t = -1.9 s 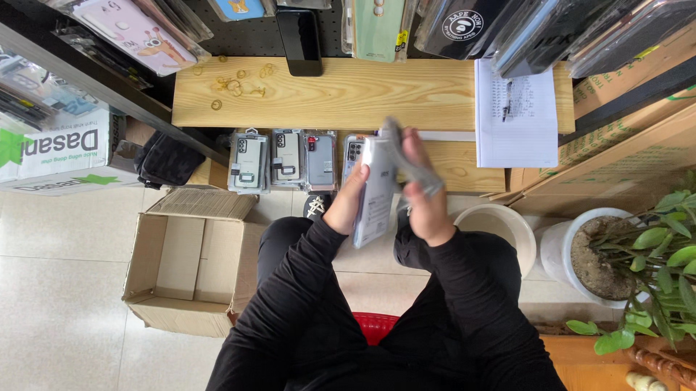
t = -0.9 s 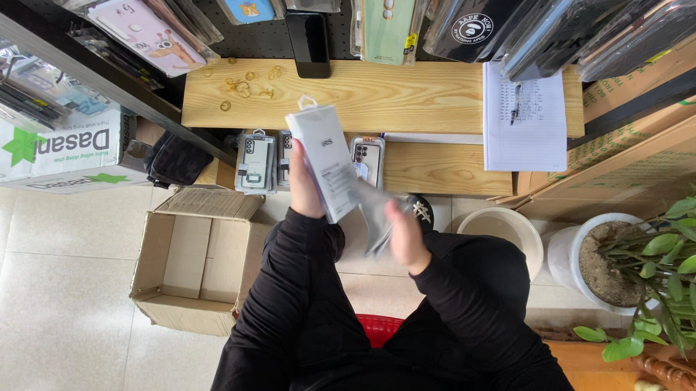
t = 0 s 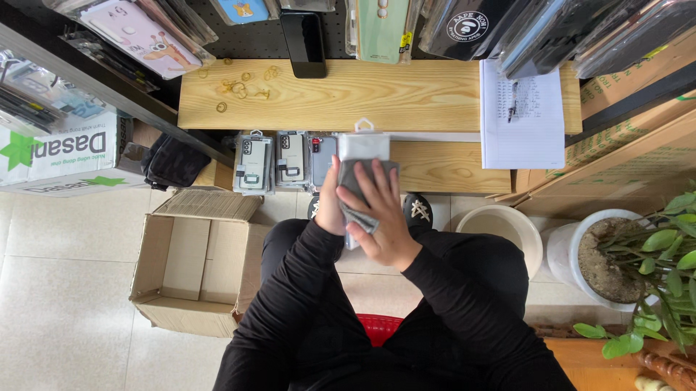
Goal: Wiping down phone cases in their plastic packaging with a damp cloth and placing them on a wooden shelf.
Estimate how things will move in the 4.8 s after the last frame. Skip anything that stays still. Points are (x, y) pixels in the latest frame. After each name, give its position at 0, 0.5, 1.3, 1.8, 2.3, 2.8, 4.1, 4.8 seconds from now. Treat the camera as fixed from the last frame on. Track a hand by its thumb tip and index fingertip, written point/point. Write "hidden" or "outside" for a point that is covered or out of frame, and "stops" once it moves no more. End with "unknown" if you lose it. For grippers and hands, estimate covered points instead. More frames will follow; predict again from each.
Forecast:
white IRIS phone case package: (363, 187) (307, 160) (402, 190) (379, 182) (378, 199) (354, 178) (356, 180) (304, 160)
gray cleaning cloth: (368, 190) (345, 209) (416, 166) (405, 176) (410, 162) (361, 194) (362, 193) (390, 202)
white plastic hang tab: (364, 125) (279, 107) hidden hidden hidden (348, 121) (353, 120) hidden
left hand: (335, 156)/(373, 153) (273, 149)/(297, 126) (408, 235)/(398, 158) (382, 220)/(363, 143) (360, 168)/(390, 176) (316, 143)/(358, 143) (325, 151)/(363, 151) (258, 151)/(282, 135)
right hand: (348, 230)/(337, 194) (351, 245)/(324, 222) (436, 184)/(416, 147) (399, 174)/(393, 150) (418, 198)/(401, 149) (349, 237)/(330, 204) (347, 235)/(331, 198) (405, 218)/(379, 183)

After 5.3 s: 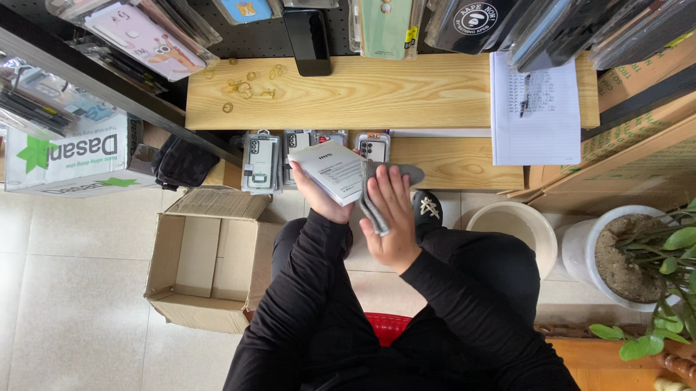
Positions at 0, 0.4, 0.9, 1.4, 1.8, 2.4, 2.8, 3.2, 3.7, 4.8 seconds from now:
white IRIS phone case package: (329, 172) (335, 172) (324, 168) (360, 176) (389, 210) (377, 195) (357, 171) (394, 203) (391, 197) (384, 192)
gray cleaning cloth: (385, 192) (370, 199) (390, 198) (369, 203) (405, 173) (420, 176) (371, 200) (403, 184) (419, 180) (421, 160)
white plastic hang tab: hidden hidden hidden (354, 118) (363, 124) (378, 133) (356, 124) (391, 137) (390, 142) (379, 126)
left hand: (289, 157)/(320, 149) (304, 159)/(331, 146) (276, 154)/(312, 140) (336, 147)/(375, 148) (376, 174)/(400, 168) (368, 166)/(375, 145) (342, 162)/(351, 137) (384, 180)/(385, 147) (403, 184)/(378, 150) (351, 163)/(380, 158)
right hand: (364, 226)/(369, 185) (345, 240)/(341, 203) (411, 197)/(395, 199) (351, 245)/(338, 204) (385, 209)/(383, 167) (427, 189)/(409, 157) (367, 233)/(360, 192) (407, 214)/(395, 169) (435, 187)/(415, 156) (422, 177)/(410, 146)

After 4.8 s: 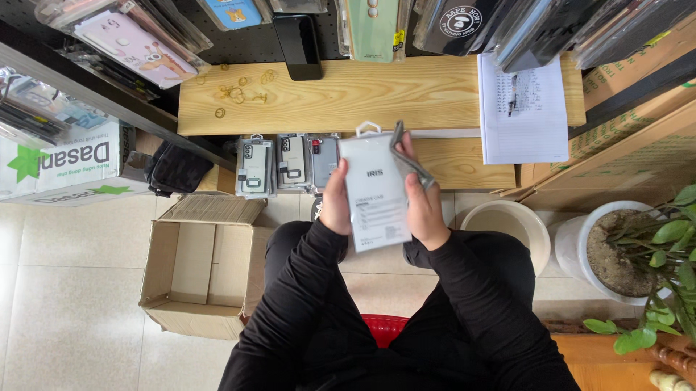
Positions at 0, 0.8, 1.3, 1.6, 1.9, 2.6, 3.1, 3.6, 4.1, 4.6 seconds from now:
white IRIS phone case package: (375, 192) (326, 166) (374, 196) (325, 167) (291, 157) (287, 161) (327, 170) (291, 155) (327, 165) (348, 182)
gray cleaning cloth: (410, 160) (399, 189) (380, 180) (348, 207) (352, 223) (401, 188) (377, 205) (404, 179) (424, 111) (429, 115)
white plastic hang tab: (369, 128) (301, 109) (375, 134) (305, 113) (246, 124) (222, 143) (284, 162) (292, 139) (299, 120) (337, 120)
left hand: (343, 165)/(371, 159) (280, 148)/(316, 127) (341, 157)/(382, 152) (282, 146)/(321, 130) (240, 155)/(266, 128) (245, 186)/(248, 142) (285, 189)/(294, 145) (261, 180)/(271, 139) (306, 163)/(329, 135) (312, 147)/(359, 139)
right hand: (412, 176)/(400, 147) (431, 173)/(421, 167) (358, 219)/(348, 181) (334, 254)/(314, 225) (360, 230)/(332, 212) (438, 170)/(421, 165) (399, 182)/(373, 178) (435, 164)/(421, 160) (440, 116)/(434, 121) (439, 141)/(449, 148)

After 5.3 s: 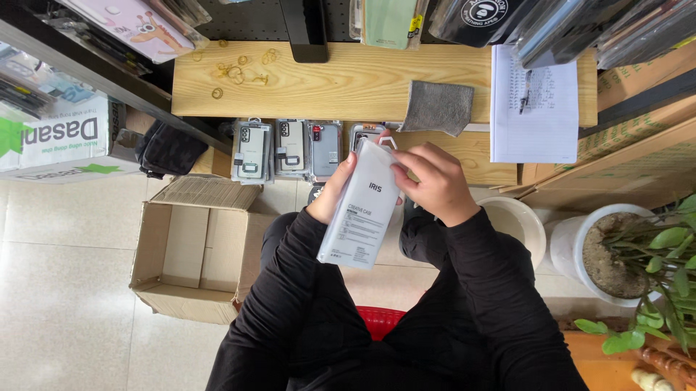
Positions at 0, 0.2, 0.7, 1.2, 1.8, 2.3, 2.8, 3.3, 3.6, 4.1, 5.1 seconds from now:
white IRIS phone case package: (360, 204) (364, 207) (370, 215) (382, 208) (386, 201) (352, 174) (358, 129) (356, 104) (361, 101) (363, 114) (377, 174)
white plastic hang tab: (387, 143) (388, 145) (394, 154) (393, 151) (402, 158) (426, 152) (446, 144) (427, 154) (423, 148) (421, 157) (386, 149)
left hand: (364, 140)/(402, 164) (367, 141)/(403, 165) (369, 151)/(403, 171) (391, 193)/(384, 136) (412, 209)/(396, 149) (333, 149)/(339, 119) (349, 100)/(349, 99) (343, 92)/(325, 74) (351, 99)/(333, 66) (351, 100)/(342, 79) (364, 144)/(366, 131)
right hand: (399, 165)/(394, 158) (397, 172)/(393, 158) (415, 158)/(409, 160) (402, 157)/(402, 152) (406, 169)/(402, 149) (434, 172)/(423, 138) (472, 158)/(442, 128) (437, 181)/(432, 136) (433, 176)/(432, 128) (415, 180)/(438, 148) (387, 174)/(400, 133)

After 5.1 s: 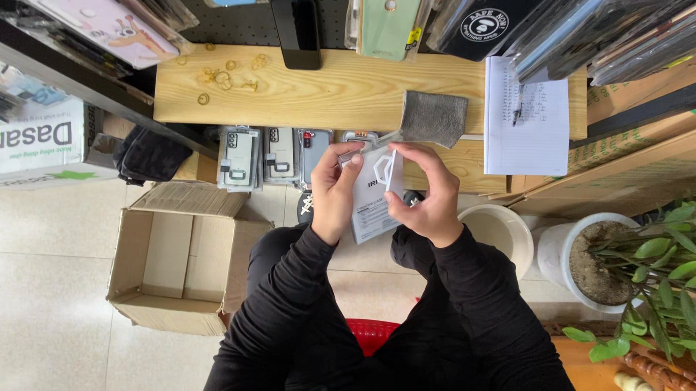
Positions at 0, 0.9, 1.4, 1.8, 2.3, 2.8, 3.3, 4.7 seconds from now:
white IRIS phone case package: (374, 192) (407, 179) (386, 202) (380, 195) (379, 211) (383, 211) (385, 221) (375, 225)
white plastic hang tab: (385, 169) (405, 149) (399, 162) (383, 165) (387, 175) (392, 160) (394, 155) (383, 158)
left hand: (361, 162)/(364, 148) (396, 182)/(398, 158) (383, 180)/(390, 167) (368, 179)/(377, 173) (371, 182)/(375, 179) (375, 186)/(374, 171) (377, 174)/(403, 179) (359, 175)/(387, 147)
right hand: (386, 195)/(401, 153) (399, 174)/(435, 136) (397, 172)/(424, 146) (397, 175)/(406, 167) (400, 185)/(407, 184) (407, 176)/(410, 168) (403, 178)/(401, 176) (392, 186)/(388, 190)

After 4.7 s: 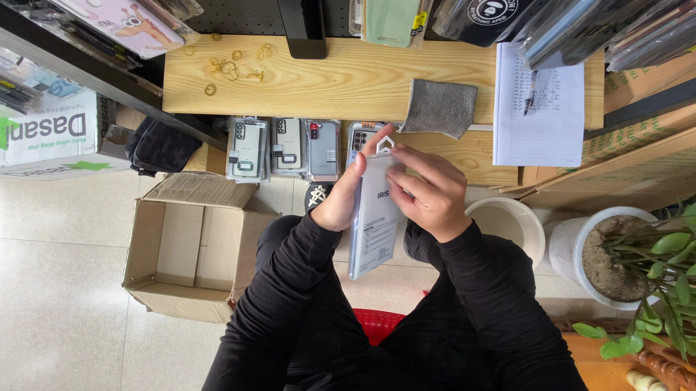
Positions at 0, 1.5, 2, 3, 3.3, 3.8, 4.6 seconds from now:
white IRIS phone case package: (376, 214) (362, 190) (354, 193) (346, 170) (304, 150) (375, 152) (393, 166)
gray cleaning cloth: (442, 108) (442, 108) (440, 119) (342, 191) (333, 206) (417, 146) (415, 140)
white plastic hang tab: (385, 146) (358, 122) (348, 125) (341, 114) (274, 96) (321, 119) (406, 162)
left hand: (360, 162)/(390, 135) (321, 147)/(385, 129) (311, 147)/(375, 130) (304, 124)/(360, 117) (241, 117)/(303, 100) (402, 200)/(364, 112) (418, 209)/(384, 129)
right hand: (393, 174)/(389, 178) (441, 121)/(448, 140) (451, 122)/(464, 125) (324, 245)/(319, 188) (330, 249)/(310, 216) (431, 151)/(403, 149) (434, 142)/(393, 147)

